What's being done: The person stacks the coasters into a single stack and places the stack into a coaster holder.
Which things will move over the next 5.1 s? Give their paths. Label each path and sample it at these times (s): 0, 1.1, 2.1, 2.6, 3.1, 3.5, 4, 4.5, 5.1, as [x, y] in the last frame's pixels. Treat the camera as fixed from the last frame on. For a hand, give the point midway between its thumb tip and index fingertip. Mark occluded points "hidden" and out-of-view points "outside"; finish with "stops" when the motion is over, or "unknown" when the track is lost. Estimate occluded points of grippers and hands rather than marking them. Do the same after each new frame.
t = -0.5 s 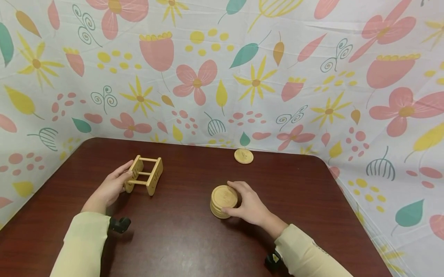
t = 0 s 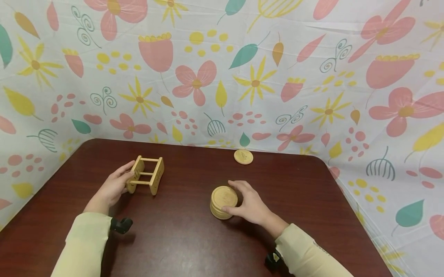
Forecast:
right hand: [232, 195] [240, 192] [250, 166] [254, 161] [254, 159] [255, 156] [251, 157] stops

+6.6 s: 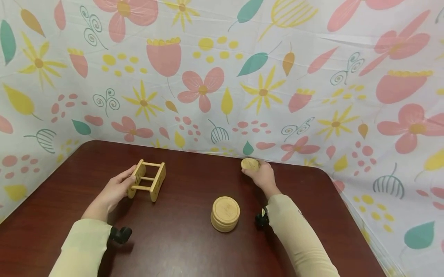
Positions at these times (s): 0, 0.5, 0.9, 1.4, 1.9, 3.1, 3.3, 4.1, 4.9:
round wooden coaster: [250, 165] [252, 165] [253, 167] [251, 168] hidden [253, 174] [252, 176] [247, 181] [244, 186]

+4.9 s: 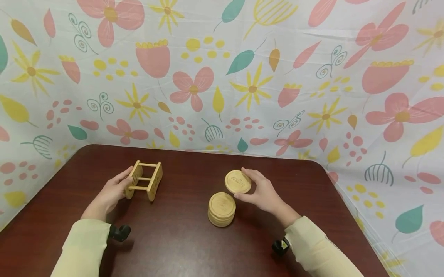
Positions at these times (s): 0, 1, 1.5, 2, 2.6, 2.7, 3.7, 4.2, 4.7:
round wooden coaster: [238, 182] [232, 192] [229, 197] [227, 199] [223, 201] stops
right hand: [245, 182] [239, 191] [236, 196] [234, 198] [229, 200] [229, 200] [229, 200] [229, 200] [231, 197]

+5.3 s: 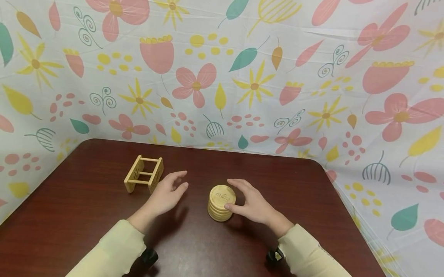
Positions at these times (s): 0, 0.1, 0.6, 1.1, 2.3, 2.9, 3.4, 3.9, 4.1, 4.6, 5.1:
round wooden coaster: [222, 196] [222, 196] [222, 196] [222, 196] [223, 197] [227, 197] [232, 197] [236, 198] [237, 198] [241, 201] [245, 208]
stack of round wooden coasters: [221, 205] [221, 205] [221, 205] [221, 205] [222, 204] [224, 204] [227, 204] [230, 203] [231, 202] [233, 203] [237, 207]
left hand: [194, 177] [197, 180] [210, 189] [216, 195] [219, 195] [219, 195] [221, 195] [224, 195] [224, 196] [228, 195] [235, 207]
right hand: [233, 193] [233, 193] [231, 195] [230, 194] [238, 195] [240, 196] [245, 198] [248, 198] [248, 198] [249, 201] [248, 208]

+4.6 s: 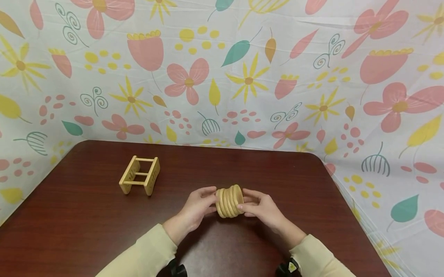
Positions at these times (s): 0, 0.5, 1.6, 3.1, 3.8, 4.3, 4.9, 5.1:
round wooden coaster: [239, 199] [242, 206] [246, 207] [241, 208] [235, 204] [227, 199] [214, 193] [210, 192]
stack of round wooden coasters: [229, 202] [233, 206] [236, 207] [230, 208] [225, 204] [216, 199] [203, 193] [200, 192]
left hand: [225, 194] [232, 205] [241, 207] [237, 208] [231, 204] [223, 200] [211, 194] [206, 192]
right hand: [246, 199] [246, 206] [242, 206] [236, 208] [230, 204] [221, 200] [209, 195] [205, 193]

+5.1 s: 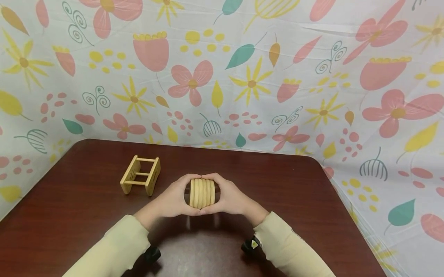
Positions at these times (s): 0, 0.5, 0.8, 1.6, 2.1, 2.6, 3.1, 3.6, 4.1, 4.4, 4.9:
round wooden coaster: [212, 193] [202, 189] [194, 185] [172, 177] [159, 170] [153, 165] [150, 164] [157, 165] [159, 165] [159, 167] [160, 169]
stack of round wooden coasters: [202, 193] [191, 189] [183, 185] [160, 176] [148, 169] [142, 164] [140, 163] [146, 165] [148, 165] [149, 167] [150, 169]
wooden coaster holder rack: [141, 175] [141, 175] [141, 175] [141, 175] [141, 175] [139, 175] [139, 175] [147, 177] [149, 177] stops
left hand: [208, 194] [198, 189] [191, 185] [168, 177] [156, 170] [150, 166] [147, 164] [154, 166] stops
right hand: [207, 194] [197, 190] [189, 186] [167, 178] [155, 170] [149, 165] [146, 163] [153, 166] [155, 166] [156, 168] [161, 164]

